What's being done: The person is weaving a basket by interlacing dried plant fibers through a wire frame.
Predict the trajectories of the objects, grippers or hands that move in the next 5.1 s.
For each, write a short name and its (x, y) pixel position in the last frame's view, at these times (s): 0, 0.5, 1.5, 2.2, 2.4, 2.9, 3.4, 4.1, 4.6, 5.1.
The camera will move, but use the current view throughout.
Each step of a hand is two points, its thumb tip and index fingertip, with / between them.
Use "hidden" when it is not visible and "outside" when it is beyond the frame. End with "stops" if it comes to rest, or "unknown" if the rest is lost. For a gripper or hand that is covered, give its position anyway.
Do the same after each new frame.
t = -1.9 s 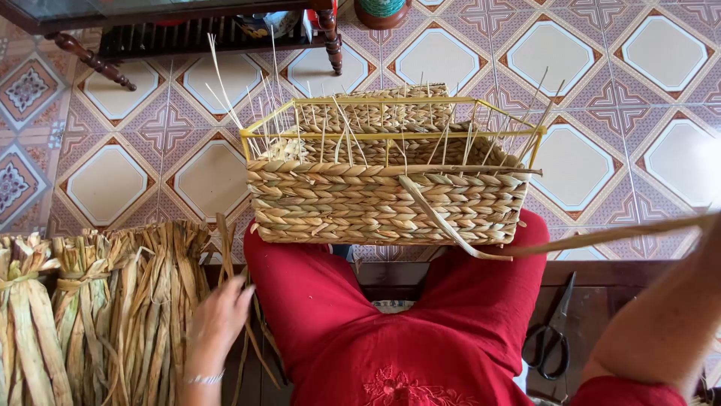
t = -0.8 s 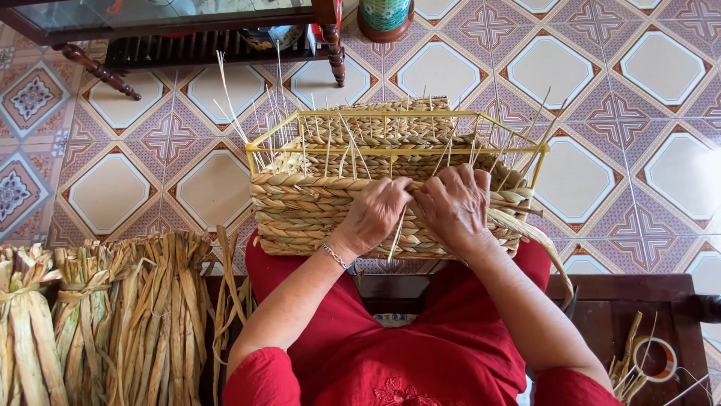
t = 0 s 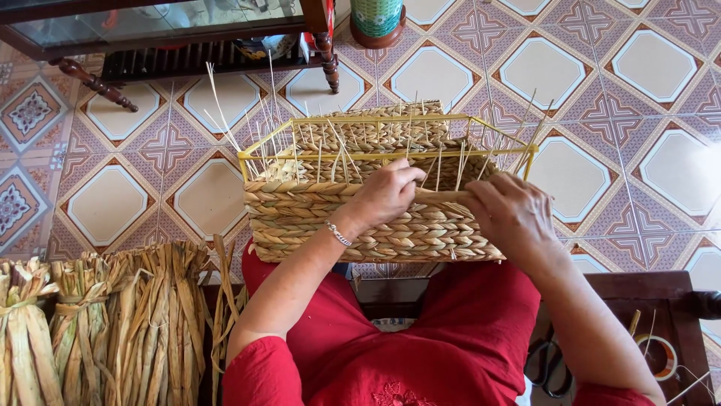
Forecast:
long dried fiber strand: (451, 198) (496, 274) (477, 284) (458, 207) (438, 195) (510, 293) (514, 301) (524, 298) (522, 292) (515, 293)
left hand: (410, 186)/(422, 179) (427, 205)/(425, 199) (422, 185)/(416, 169) (417, 196)/(439, 182) (427, 215)/(444, 197) (443, 195)/(441, 189) (436, 185)/(431, 186) (444, 189)/(455, 185) (465, 210)/(457, 195) (451, 200)/(448, 202)
right hand: (458, 200)/(466, 194) (464, 169)/(476, 179) (444, 212)/(463, 212) (467, 219)/(476, 207) (468, 179)/(467, 178) (475, 195)/(483, 193) (454, 212)/(475, 209) (483, 225)/(483, 201) (492, 190)/(494, 190) (474, 194)/(498, 199)

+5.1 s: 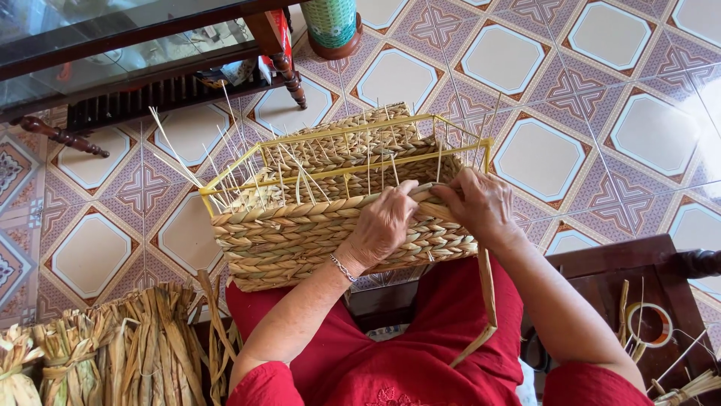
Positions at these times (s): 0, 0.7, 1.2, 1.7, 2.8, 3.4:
woven basket with yellow wire frame: (349, 210) (350, 214) (348, 209) (354, 206) (390, 180) (368, 183)
long dried fiber strand: (487, 282) (481, 277) (476, 259) (478, 253) (510, 193) (488, 187)
bundle of dried brown fibers: (152, 346) (152, 346) (152, 346) (152, 346) outside (180, 397)
left hand: (413, 200)/(409, 202) (407, 179)/(405, 173) (214, 228)/(218, 234) (202, 250)/(216, 242) (199, 352)/(139, 355) (233, 338)/(215, 327)
right hand: (435, 189)/(459, 191) (450, 190)/(468, 194) (452, 178)/(468, 181) (460, 175)/(475, 184) (503, 158)/(509, 155) (473, 159)/(470, 146)

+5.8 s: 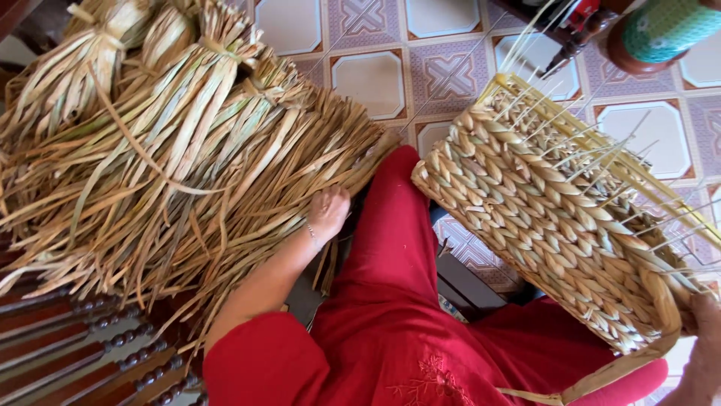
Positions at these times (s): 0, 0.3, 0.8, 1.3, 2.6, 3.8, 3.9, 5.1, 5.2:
woven basket with yellow wire frame: hidden (568, 231) (589, 237) (577, 237) (567, 237) (564, 237) (576, 242) (546, 231) (545, 230)
long dried fiber strand: hidden (662, 358) (621, 396) (621, 396) (621, 396) (714, 340) (702, 333) (709, 375) (692, 362)
long dried fiber strand: (355, 180) (388, 178) (586, 316) outside outside outside outside outside outside
left hand: (340, 203)/(337, 195) (359, 203)/(357, 199) (513, 308)/(514, 291) (647, 297)/(668, 280) (645, 280)/(699, 261) (646, 328)/(633, 307) (659, 321)/(677, 305) (639, 285)/(650, 288) (642, 288)/(654, 293)

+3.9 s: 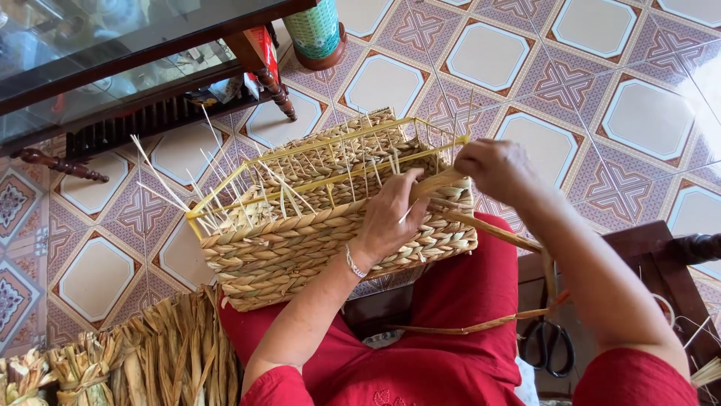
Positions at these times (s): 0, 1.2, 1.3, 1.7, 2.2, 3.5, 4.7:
long dried fiber strand: (448, 178) (495, 182) (482, 185) (482, 183) (529, 204) (525, 194) (504, 197)
long dried fiber strand: (541, 250) (556, 265) (549, 288) (557, 247) (571, 182) (508, 248) (577, 163)
left hand: (428, 200)/(421, 180) (412, 180)/(418, 173) (416, 179)/(425, 172) (416, 187)/(432, 174) (431, 208)/(434, 189) (421, 182)/(417, 181) (427, 173)/(437, 169)
right hand: (455, 165)/(460, 164) (526, 186)/(542, 168) (485, 209)/(497, 187) (457, 208)/(456, 191) (446, 195)/(438, 183) (437, 191)/(449, 183) (545, 212)/(548, 193)

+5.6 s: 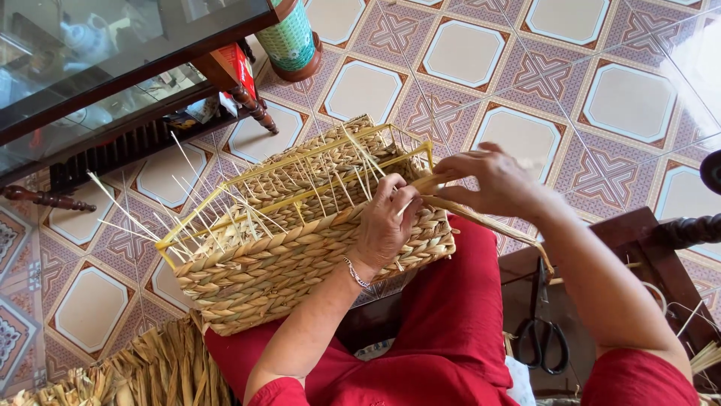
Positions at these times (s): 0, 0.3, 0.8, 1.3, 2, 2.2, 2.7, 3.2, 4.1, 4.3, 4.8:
woven basket with yellow wire frame: (310, 235) (309, 233) (305, 233) (305, 233) (298, 235) stops
long dried fiber strand: (434, 180) (524, 168) (527, 193) (468, 212) (435, 197) (440, 205) (441, 210) (465, 220) stops
long dried fiber strand: (524, 239) (495, 255) (480, 264) (544, 166) (481, 140) (422, 134) (422, 234) (439, 251) (388, 254) (384, 249) (394, 207)
left hand: (421, 197)/(413, 195) (411, 207)/(407, 208) (413, 176)/(403, 144) (415, 197)/(419, 167) (411, 177)/(405, 177) (412, 184)/(411, 179) (420, 182)/(411, 188) (407, 185)/(413, 187) (411, 184)/(409, 190) (418, 184)/(412, 193) (417, 182)/(409, 185)
right hand: (448, 189)/(445, 164) (420, 181)/(449, 175) (437, 217)/(432, 177) (443, 163)/(439, 165) (425, 176)/(428, 159) (425, 172)/(418, 165) (433, 174)/(441, 170) (439, 168)/(432, 178) (497, 167)/(486, 162) (473, 173)/(466, 183) (518, 170)/(499, 172)

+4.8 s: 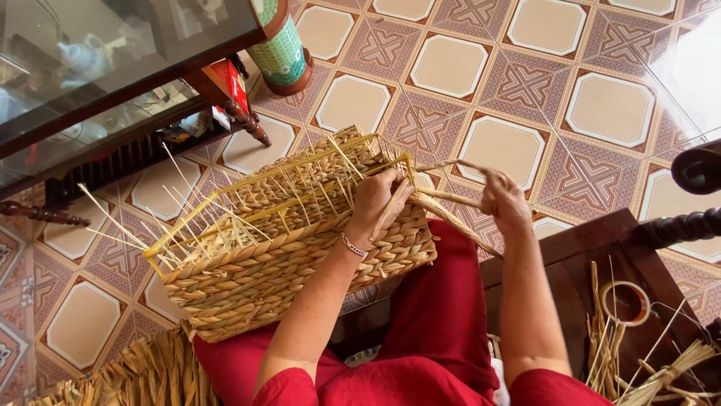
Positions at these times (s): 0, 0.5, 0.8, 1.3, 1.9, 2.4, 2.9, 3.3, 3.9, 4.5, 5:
woven basket with yellow wire frame: (293, 241) (293, 238) (291, 239) (291, 241) (291, 240) (292, 241) (292, 241) (286, 242) (324, 263) (331, 281) (300, 306)
long dried fiber strand: (456, 223) (456, 223) (456, 223) (449, 205) (443, 201) (440, 185) (433, 193) (447, 229) outside outside outside
long dried fiber strand: (389, 209) (460, 165) (491, 178) (505, 173) (500, 145) (503, 162) (480, 140) (414, 154) (290, 200) (309, 291) (271, 309)
left hand: (411, 184)/(403, 187) (412, 184)/(404, 182) (418, 184)/(420, 175) (427, 186)/(420, 187) (430, 185)/(420, 180) (406, 190)/(403, 176) (418, 181)/(407, 194) (399, 181)/(393, 195) (188, 280)/(185, 300) (231, 322)/(206, 306) (233, 302)/(239, 290)
right hand: (511, 169)/(492, 171) (531, 176)/(522, 169) (530, 177)/(525, 179) (433, 206)/(433, 200) (436, 195)/(433, 196) (426, 181)/(430, 173) (419, 167)/(419, 168) (442, 177)/(432, 187) (422, 225)/(423, 191) (428, 305)/(449, 264) (295, 345)/(272, 342)

